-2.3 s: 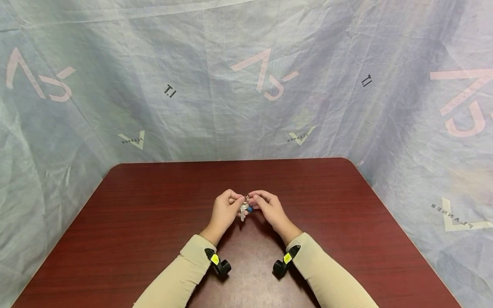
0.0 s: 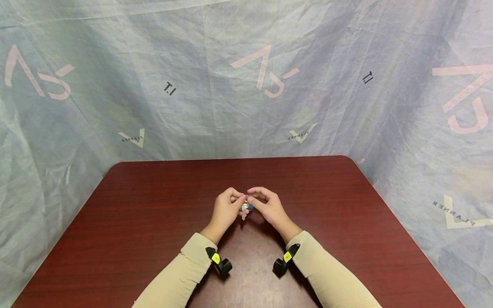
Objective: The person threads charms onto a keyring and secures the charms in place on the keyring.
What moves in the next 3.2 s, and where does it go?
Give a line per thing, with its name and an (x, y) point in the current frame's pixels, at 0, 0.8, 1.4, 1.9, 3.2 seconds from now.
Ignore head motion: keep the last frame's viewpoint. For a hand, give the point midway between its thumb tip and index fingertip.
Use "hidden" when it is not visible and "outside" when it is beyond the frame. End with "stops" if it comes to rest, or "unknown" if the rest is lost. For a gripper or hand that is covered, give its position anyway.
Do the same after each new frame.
silver key with keyring: (244, 209) (244, 206) (238, 202) (232, 206) (236, 205)
blue charm with chain and ring: (251, 207) (252, 210) (252, 207) (255, 203) (262, 199)
right hand: (250, 196) (246, 205) (248, 208) (251, 204) (261, 199)

